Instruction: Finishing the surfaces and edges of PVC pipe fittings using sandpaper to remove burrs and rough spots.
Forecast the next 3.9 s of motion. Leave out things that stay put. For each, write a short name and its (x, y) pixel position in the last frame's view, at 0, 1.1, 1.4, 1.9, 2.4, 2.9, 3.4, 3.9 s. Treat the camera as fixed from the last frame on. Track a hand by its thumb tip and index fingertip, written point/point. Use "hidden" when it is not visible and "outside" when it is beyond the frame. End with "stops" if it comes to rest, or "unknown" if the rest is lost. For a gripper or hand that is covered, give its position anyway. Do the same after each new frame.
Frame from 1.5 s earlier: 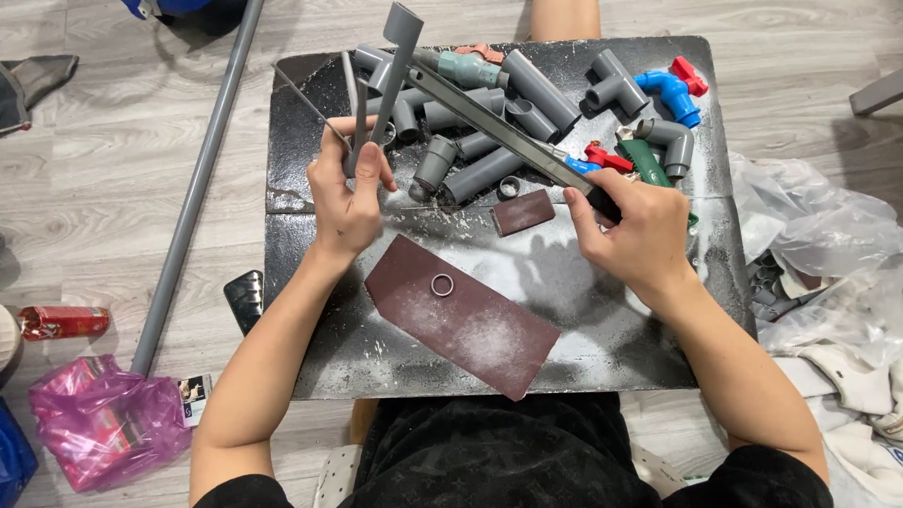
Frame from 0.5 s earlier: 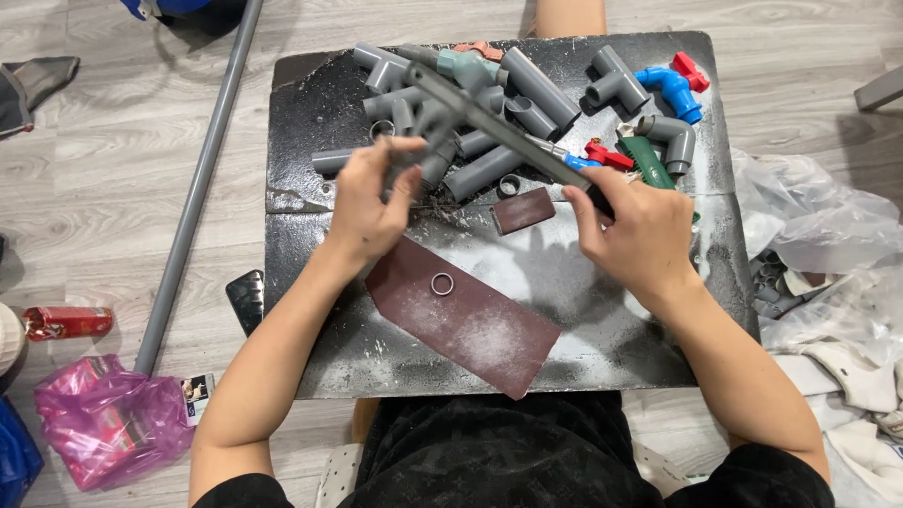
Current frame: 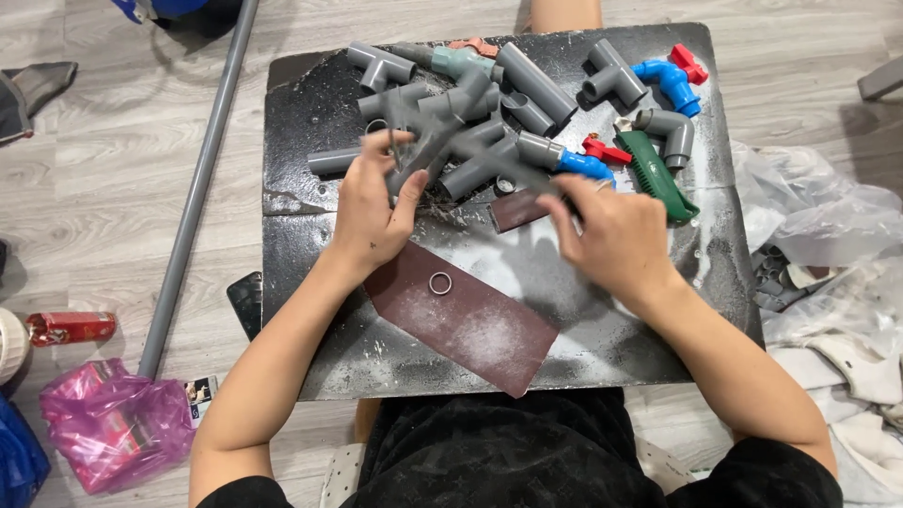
flat metal file with black handle: (508, 167) (485, 178) (488, 172) (499, 152) (493, 134) stops
left hand: (424, 171)/(411, 145) (433, 182)/(399, 181) (420, 177)/(394, 175) (413, 179)/(397, 181) (406, 179)/(389, 183) (407, 173)/(387, 178) (400, 170)/(380, 178) (410, 176)/(390, 184)
right hand: (546, 197)/(557, 186) (542, 208)/(563, 200) (538, 213)/(542, 187) (544, 202)/(552, 183) (551, 190)/(569, 182) (550, 188)/(581, 195) (553, 190)/(584, 204) (553, 183)/(594, 197)

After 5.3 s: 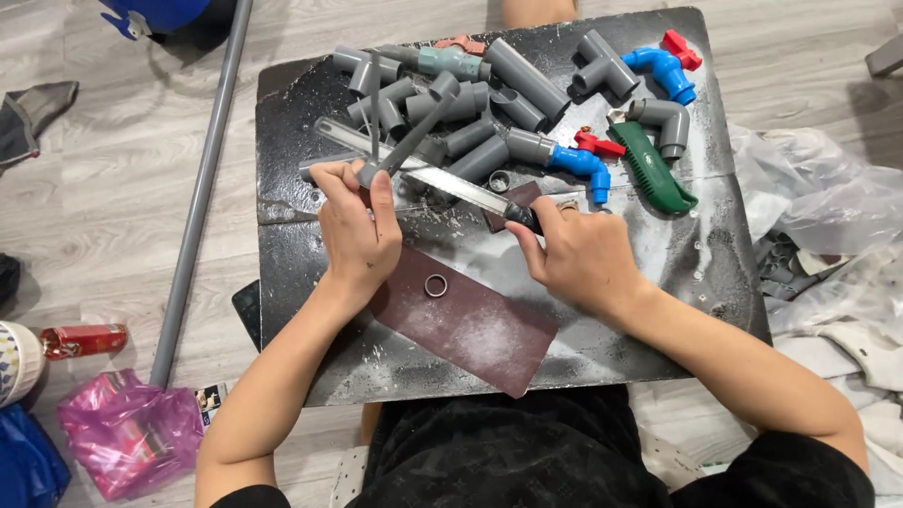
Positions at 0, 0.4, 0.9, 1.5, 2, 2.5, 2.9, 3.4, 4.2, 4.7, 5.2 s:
gray PVC pipe split into prongs: (395, 134) (390, 136) (396, 130) (388, 131) (359, 104) (342, 104) (339, 94) (315, 87) (431, 150) (448, 164) (445, 178)
flat metal file with black handle: (440, 179) (458, 122) (438, 177) (464, 134) (449, 170) (463, 168) (465, 170) (462, 166) (618, 93) (609, 98) (567, 94)
left hand: (380, 173)/(361, 185) (377, 179)/(361, 195) (381, 170)/(364, 173) (374, 170)/(354, 168) (348, 144)/(330, 149) (331, 143)/(324, 152) (327, 136)/(319, 156) (302, 129)/(291, 141) (374, 163)/(412, 152) (397, 182)/(421, 168) (446, 206)/(436, 177)
right hand: (515, 227)/(541, 220) (539, 185)/(574, 192) (508, 227)/(542, 235) (532, 189)/(570, 201) (521, 223)/(554, 219) (528, 218)/(561, 226) (528, 225)/(566, 248) (544, 224)/(575, 244) (609, 150)/(584, 154) (603, 157)/(578, 160) (574, 170)/(556, 166)

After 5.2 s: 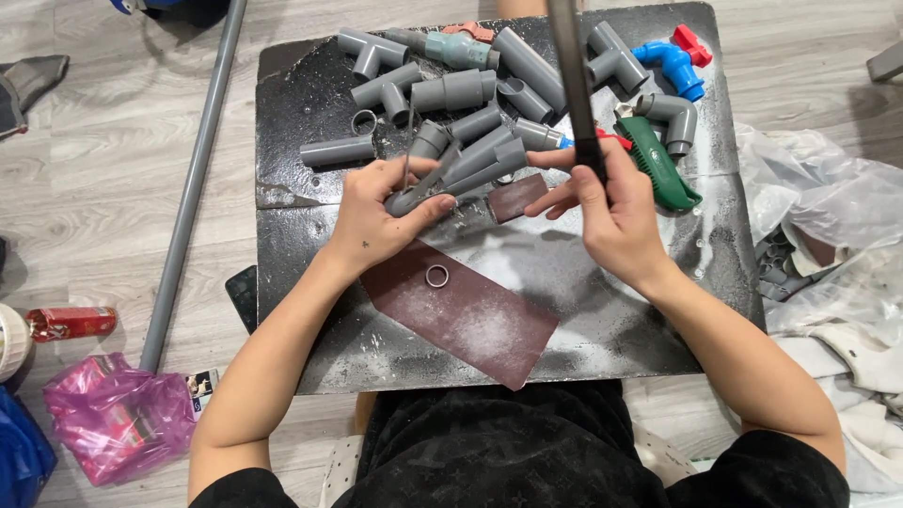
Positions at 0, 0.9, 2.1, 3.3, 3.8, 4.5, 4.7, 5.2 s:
gray PVC pipe split into prongs: (449, 169) (403, 131) (408, 147) (451, 174) (411, 148) (422, 142) (423, 146) (437, 156)
flat metal file with black handle: (577, 85) (487, 132) (498, 141) (476, 131) (502, 105) (475, 120) (480, 130) (483, 152)
left hand: (449, 198)/(439, 168) (402, 140)/(389, 141) (405, 160)/(387, 149) (435, 200)/(439, 165) (416, 173)/(404, 151) (418, 167)/(404, 156) (421, 168)/(403, 150) (424, 173)/(442, 145)
right hand: (582, 163)/(563, 159) (552, 195)/(557, 193) (564, 191)/(575, 199) (542, 201)/(551, 203) (560, 189)/(557, 196) (543, 191)/(548, 191) (544, 196)/(552, 201) (538, 211)/(550, 219)

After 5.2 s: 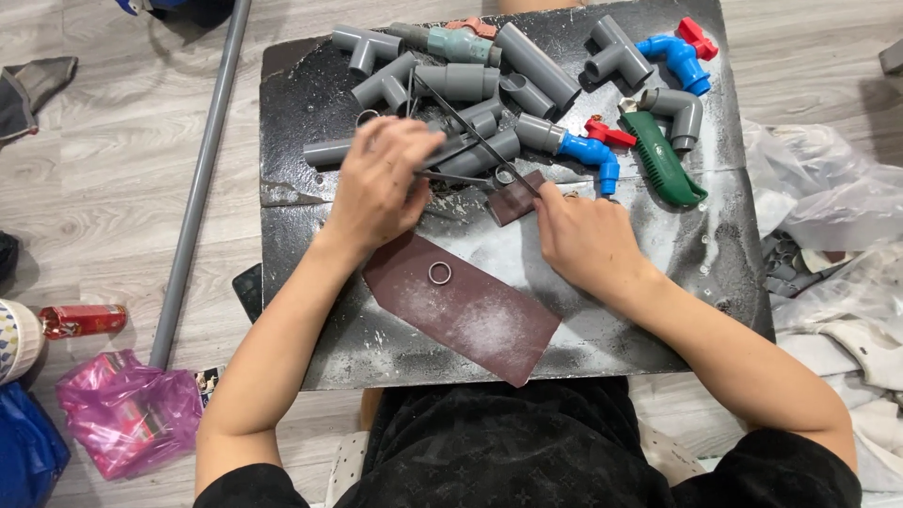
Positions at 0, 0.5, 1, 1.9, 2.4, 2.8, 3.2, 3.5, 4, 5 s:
gray PVC pipe split into prongs: (440, 150) (442, 158) (430, 160) (404, 162) (416, 174) (403, 174) (414, 180) (401, 175) (399, 175) (386, 160)
flat metal file with black handle: (487, 145) (505, 102) (477, 155) (473, 165) (471, 165) stops
left hand: (427, 167)/(445, 138) (445, 172)/(434, 179) (433, 165)/(429, 161) (417, 161)/(410, 180) (419, 177)/(427, 191) (413, 168)/(410, 185) (430, 178)/(422, 197) (419, 171)/(409, 195) (416, 170)/(411, 194) (403, 157)/(402, 186)
right hand: (542, 205)/(555, 213) (561, 185)/(568, 185) (539, 205)/(545, 214) (543, 221)/(546, 227) stops

